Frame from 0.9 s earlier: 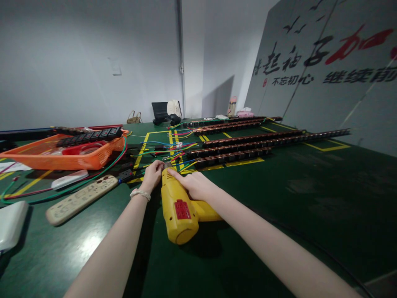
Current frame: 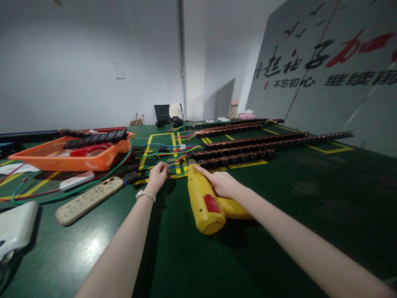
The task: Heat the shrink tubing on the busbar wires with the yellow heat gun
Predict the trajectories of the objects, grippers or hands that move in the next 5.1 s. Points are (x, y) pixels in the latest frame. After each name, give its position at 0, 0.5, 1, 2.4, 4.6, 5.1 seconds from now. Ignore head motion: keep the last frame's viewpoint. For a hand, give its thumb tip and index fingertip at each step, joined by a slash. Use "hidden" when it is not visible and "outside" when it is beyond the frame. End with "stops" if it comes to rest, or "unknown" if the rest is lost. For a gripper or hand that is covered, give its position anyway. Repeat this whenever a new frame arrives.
yellow heat gun: (205, 201) (217, 198) (197, 210) (204, 203) hidden (202, 193)
long copper busbar with wires: (276, 143) (276, 143) (276, 143) (276, 143) (301, 119) (285, 124)
left hand: (167, 167)/(170, 167) (167, 167)/(170, 168) (167, 167)/(170, 167) (167, 167)/(169, 168) (228, 161)/(225, 159) (219, 154)/(217, 151)
right hand: (213, 186)/(196, 165) (224, 181)/(209, 163) (204, 191)/(185, 171) (212, 187)/(195, 166) unknown

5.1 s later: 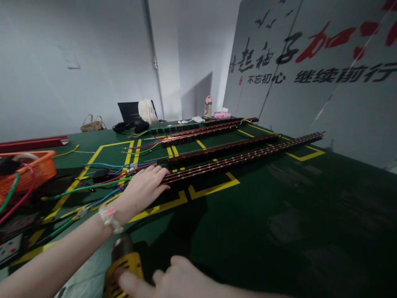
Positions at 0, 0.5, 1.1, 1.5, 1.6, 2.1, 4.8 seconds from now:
yellow heat gun: (124, 277) outside outside outside outside outside outside
long copper busbar with wires: (251, 156) (258, 173) (242, 165) stops
small black socket module with green wire: hidden hidden hidden hidden hidden (19, 274) (36, 262)
left hand: (170, 185)/(169, 178) (185, 230)/(180, 219) (160, 190)/(160, 185) (74, 213)/(80, 204) (53, 227)/(58, 215) (37, 269)/(51, 256) unknown
right hand: outside/(121, 273) outside/(121, 276) outside/(123, 265) (170, 295)/(120, 267) (169, 295)/(119, 267) outside/(115, 280) outside

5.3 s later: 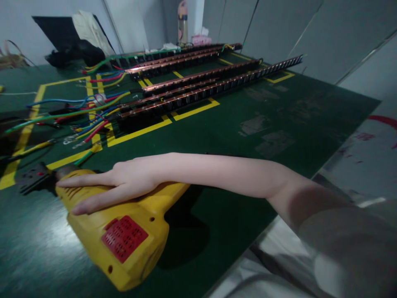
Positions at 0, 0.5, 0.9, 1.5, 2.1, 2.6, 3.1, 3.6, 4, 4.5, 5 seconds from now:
yellow heat gun: (117, 226) (121, 223) (124, 222) (146, 195) (144, 195) (101, 220) (85, 209) (82, 199) (76, 201) (67, 211) (94, 190)
small black socket module with green wire: (33, 177) (34, 176) (34, 175) (42, 174) (51, 171) (43, 169) (27, 164) (22, 159) (26, 165) (33, 164) (34, 163)

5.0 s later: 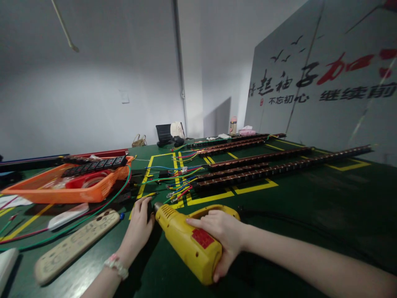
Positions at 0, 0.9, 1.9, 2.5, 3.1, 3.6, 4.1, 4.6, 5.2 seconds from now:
yellow heat gun: (189, 243) (189, 242) (179, 243) (179, 230) (182, 246) (180, 261) (182, 233) (183, 238) (182, 258)
small black socket module with green wire: (150, 208) (142, 212) (133, 210) stops
left hand: (151, 212)/(153, 198) (148, 212)/(145, 201) (138, 209)/(134, 201) (142, 209)/(139, 203) (140, 210)/(140, 204) (142, 205)/(142, 206) stops
right hand: (216, 287)/(186, 221) (204, 297)/(184, 217) (202, 286)/(172, 222) (192, 271)/(175, 209) (204, 292)/(175, 223) outside/(171, 232) (198, 272)/(178, 211) (201, 282)/(178, 216) outside/(174, 230)

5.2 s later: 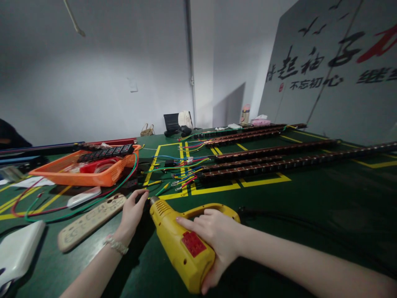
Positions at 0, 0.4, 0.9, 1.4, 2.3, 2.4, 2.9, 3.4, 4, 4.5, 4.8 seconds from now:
yellow heat gun: (182, 244) (182, 236) (182, 221) (183, 239) (183, 220) (183, 225) (182, 247) (183, 221) (183, 240) (181, 244) (184, 224)
right hand: outside/(176, 218) (202, 285)/(177, 213) (195, 260)/(182, 200) (209, 293)/(178, 217) (192, 259)/(181, 200) (193, 268)/(180, 204) outside/(177, 218) (193, 263)/(180, 201) (204, 293)/(178, 215) outside/(177, 217) (195, 266)/(182, 203)

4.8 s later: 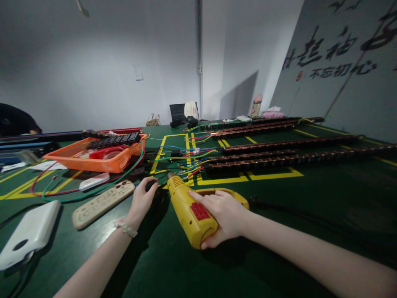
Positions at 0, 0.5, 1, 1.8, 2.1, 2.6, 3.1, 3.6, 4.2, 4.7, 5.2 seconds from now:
yellow heat gun: (192, 212) (192, 218) (190, 232) (194, 211) (192, 226) (188, 234) (191, 220) (195, 210) (188, 235) (189, 235) (192, 214)
right hand: (202, 251)/(189, 192) (206, 261)/(189, 196) (214, 284)/(185, 208) (207, 251)/(191, 191) (210, 276)/(187, 202) (210, 289)/(182, 210) (208, 263)/(186, 197) (208, 248)/(192, 190) (211, 295)/(182, 210) (209, 291)/(182, 209) (205, 254)/(188, 193)

